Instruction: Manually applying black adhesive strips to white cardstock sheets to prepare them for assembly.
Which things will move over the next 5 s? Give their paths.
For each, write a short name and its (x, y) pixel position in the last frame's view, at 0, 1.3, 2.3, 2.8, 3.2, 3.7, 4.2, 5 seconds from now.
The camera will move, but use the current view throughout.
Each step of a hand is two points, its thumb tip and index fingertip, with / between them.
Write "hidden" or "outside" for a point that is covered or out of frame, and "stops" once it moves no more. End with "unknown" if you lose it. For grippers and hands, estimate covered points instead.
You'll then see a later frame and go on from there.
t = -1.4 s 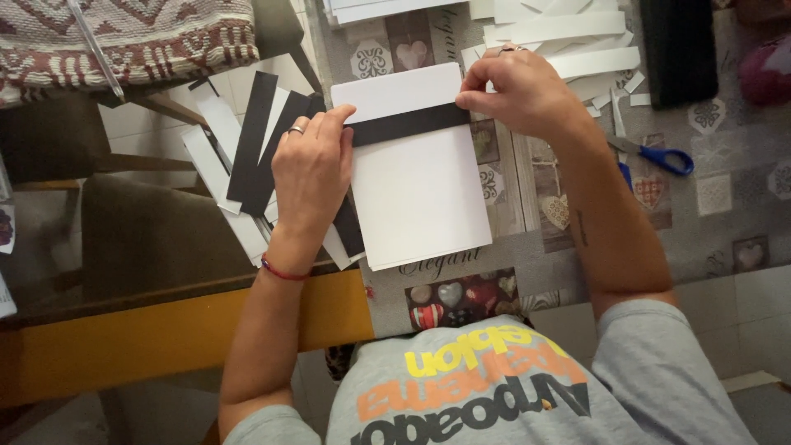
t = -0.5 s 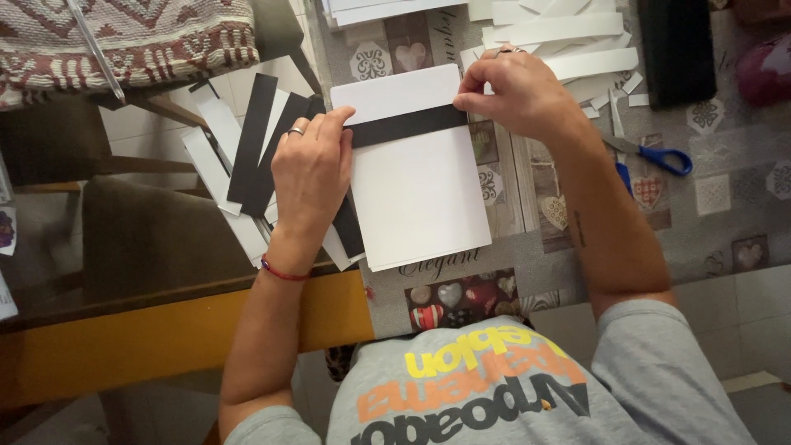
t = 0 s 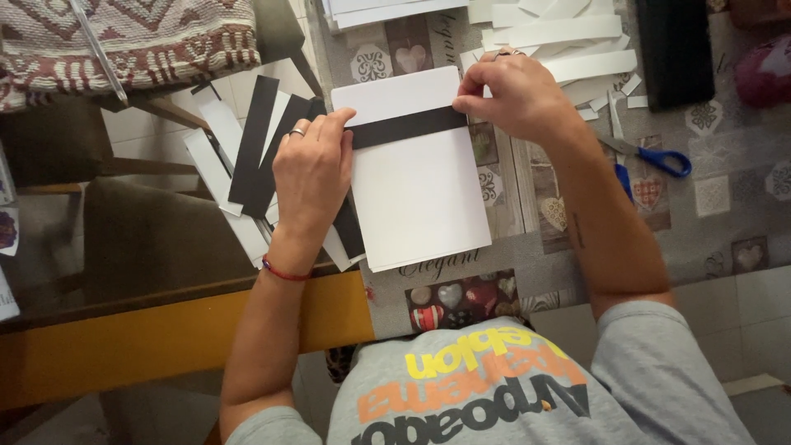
white cardstock sheet: (412, 169) (412, 169) (412, 169) (412, 169) (412, 169) (416, 167) (413, 169) (416, 154)
black adhesive strip: (405, 126) (406, 126) (403, 126) (407, 125) (409, 124) (414, 121) (411, 123) (416, 104)
left hand: (345, 133)/(351, 113) (346, 134)/(335, 107) (382, 160)/(365, 105) (379, 159)/(361, 103) (388, 161)/(369, 103) (387, 160)/(367, 102) (387, 160)/(366, 103) (366, 141)/(307, 91)
right hand: (456, 103)/(469, 105) (450, 108)/(481, 92) (408, 179)/(430, 104) (435, 135)/(468, 67) (457, 120)/(467, 85) (460, 128)/(475, 74) (462, 123)/(473, 71) (462, 111)/(457, 106)

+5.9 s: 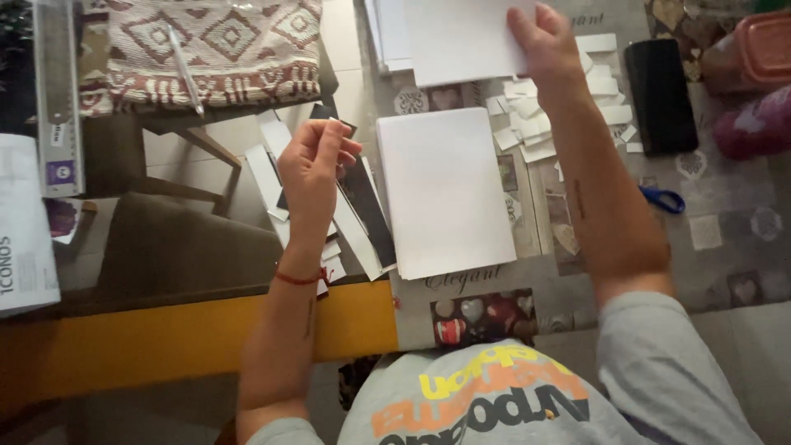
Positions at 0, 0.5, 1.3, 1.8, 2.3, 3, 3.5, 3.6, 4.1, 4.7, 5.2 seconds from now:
white cardstock sheet: (470, 22) (429, 14) hidden hidden hidden (430, 3) (434, 44) stops
black adhesive strip with white backing: (328, 162) (328, 162) (328, 162) (328, 162) (328, 162) (328, 162) (328, 162) (328, 162) (336, 147) (450, 163) (442, 165)
left hand: (336, 125)/(348, 135) (296, 111)/(301, 114) (286, 119)/(285, 114) (327, 150)/(301, 131) (330, 44)/(332, 28) outside (333, 16)/(328, 16) (328, 74)/(325, 69) (332, 162)/(315, 165) (428, 154)/(423, 161) (383, 199)/(375, 196)
right hand: (507, 14)/(503, 20) outside/(499, 13) unknown

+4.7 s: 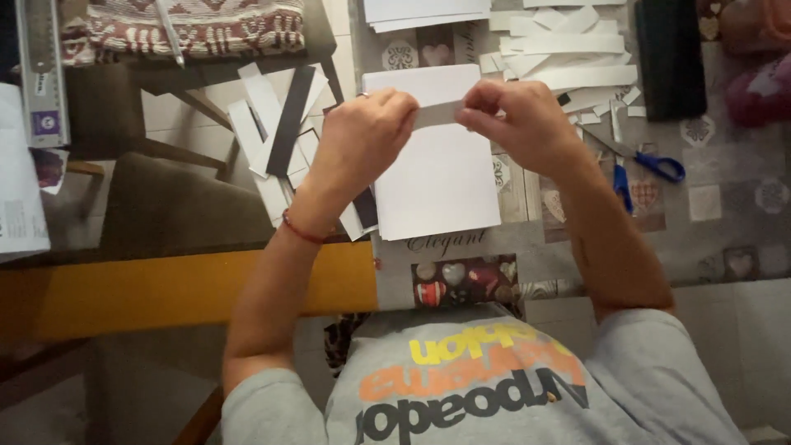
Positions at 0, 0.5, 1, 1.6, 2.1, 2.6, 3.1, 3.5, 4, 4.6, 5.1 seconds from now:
left hand: (406, 106)/(401, 114) (362, 155)/(355, 152) (396, 205)/(371, 207) (403, 199)/(375, 193) (421, 212)/(408, 170) (421, 214)/(408, 171) (421, 215)/(406, 174) (423, 212)/(406, 178) (422, 214)/(407, 169) (425, 213)/(405, 167) (420, 134)/(402, 122)
right hand: (461, 116)/(462, 105) (493, 131)/(500, 141) (462, 177)/(503, 192) (486, 140)/(513, 155) (470, 124)/(493, 112) (473, 116)/(490, 121) (482, 105)/(493, 112) (482, 100)/(491, 110) (480, 92)/(488, 103) (478, 98)/(487, 96) (475, 99)/(486, 98)

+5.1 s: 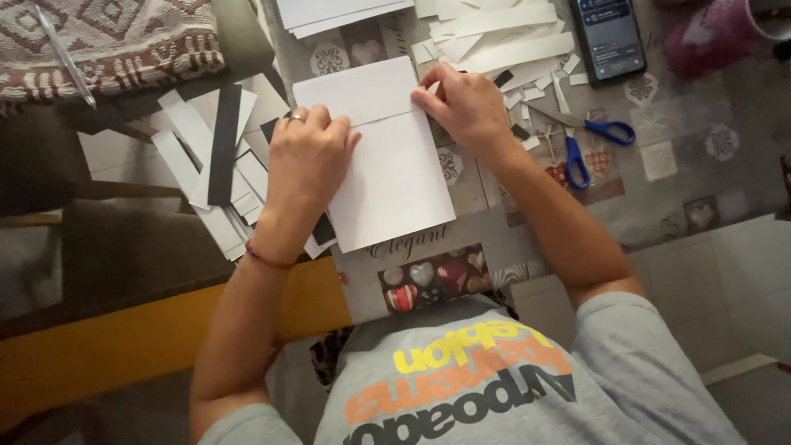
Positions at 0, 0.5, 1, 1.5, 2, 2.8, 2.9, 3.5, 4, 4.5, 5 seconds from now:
black adhesive strip with white backing: (368, 108) (369, 105) (374, 106) (379, 98) (384, 102) (391, 103) (390, 103) (395, 103) (406, 101) (417, 108) (419, 110)
blue-handled scissors: (573, 126) (573, 126) (573, 126) (573, 126) (579, 139) (586, 149) (586, 150) (588, 156) (564, 161) (484, 150) (482, 145)
left hand: (361, 140)/(340, 131) (338, 112)/(332, 124) (343, 102)/(342, 98) (363, 100)/(360, 103) (370, 103)/(368, 101) (374, 104)/(372, 106) (375, 103)/(372, 106) (378, 103)/(377, 105) (389, 106)/(392, 102) (401, 114)/(402, 107) (407, 116)/(406, 109)
right hand: (414, 94)/(426, 90) (412, 93)/(427, 92) (417, 92)/(428, 94) (497, 109)/(506, 82) (581, 158)/(595, 119) (602, 175)/(610, 144) (604, 180)/(610, 146) (605, 181)/(612, 155) (545, 193)/(564, 165) (471, 197)/(478, 173) (468, 188)/(475, 168)

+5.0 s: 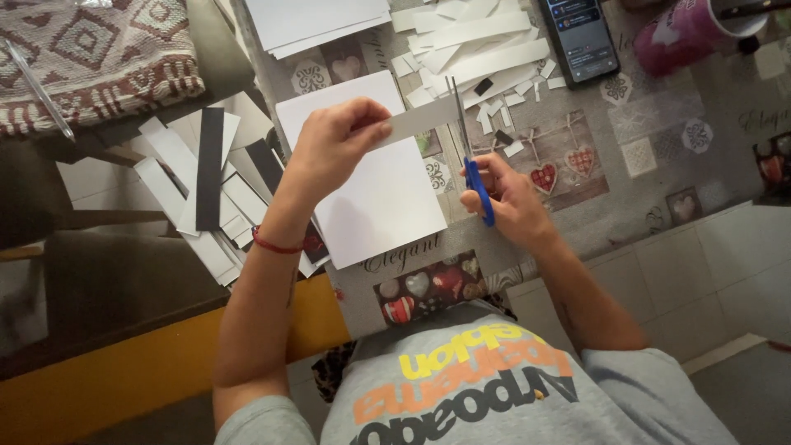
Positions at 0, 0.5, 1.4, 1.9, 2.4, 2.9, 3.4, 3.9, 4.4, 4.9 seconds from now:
black adhesive strip with white backing: (403, 125) (404, 125) (404, 125) (375, 123) (414, 129) (414, 133) (414, 130) (413, 128) (409, 123) (406, 118)
blue-handled scissors: (467, 155) (468, 156) (480, 151) (545, 115) stops
left hand: (391, 131)/(390, 123) (392, 131)/(391, 123) (394, 129)/(393, 122) (362, 120)/(366, 121) (398, 132)/(402, 129) (402, 136)/(401, 135) (400, 132)/(400, 131) (399, 133)/(400, 128) (395, 126)/(396, 123) (394, 124)/(395, 121)
right hand: (457, 198)/(462, 177) (456, 198)/(462, 177) (462, 186)/(474, 177) (538, 152)/(569, 124) (493, 115)/(501, 75) (554, 13)/outside (542, 27)/outside (562, 23)/outside (609, 39)/outside (607, 41)/(588, 21)

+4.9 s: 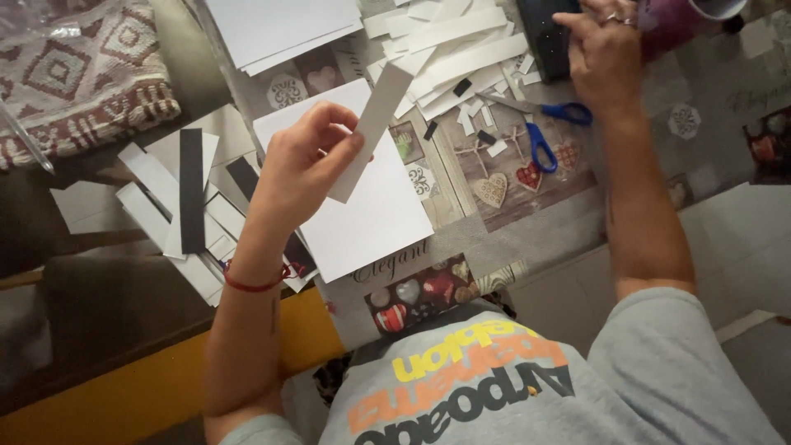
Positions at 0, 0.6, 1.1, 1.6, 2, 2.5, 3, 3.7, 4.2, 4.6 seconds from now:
black adhesive strip with white backing: (371, 132) (370, 132) (368, 132) (368, 132) (369, 134) (367, 132) (364, 133) (349, 173) (348, 138) (339, 153)
left hand: (359, 139)/(360, 136) (358, 139)/(358, 133) (357, 138)/(357, 132) (357, 138)/(357, 134) (358, 139)/(358, 134) (354, 136)/(355, 131) (348, 136)/(352, 129) (349, 145)/(349, 142) (342, 127)/(333, 94) (327, 127)/(329, 103)
right hand: (579, 33)/(558, 14) (579, 45)/(556, 29) (597, 64)/(578, 37) (541, 73)/(602, 12) (536, 72)/(602, 8) (605, 74)/(585, 61) (596, 73)/(576, 58) (352, 123)/(355, 122) (371, 102)/(373, 82) (584, 39)/outside

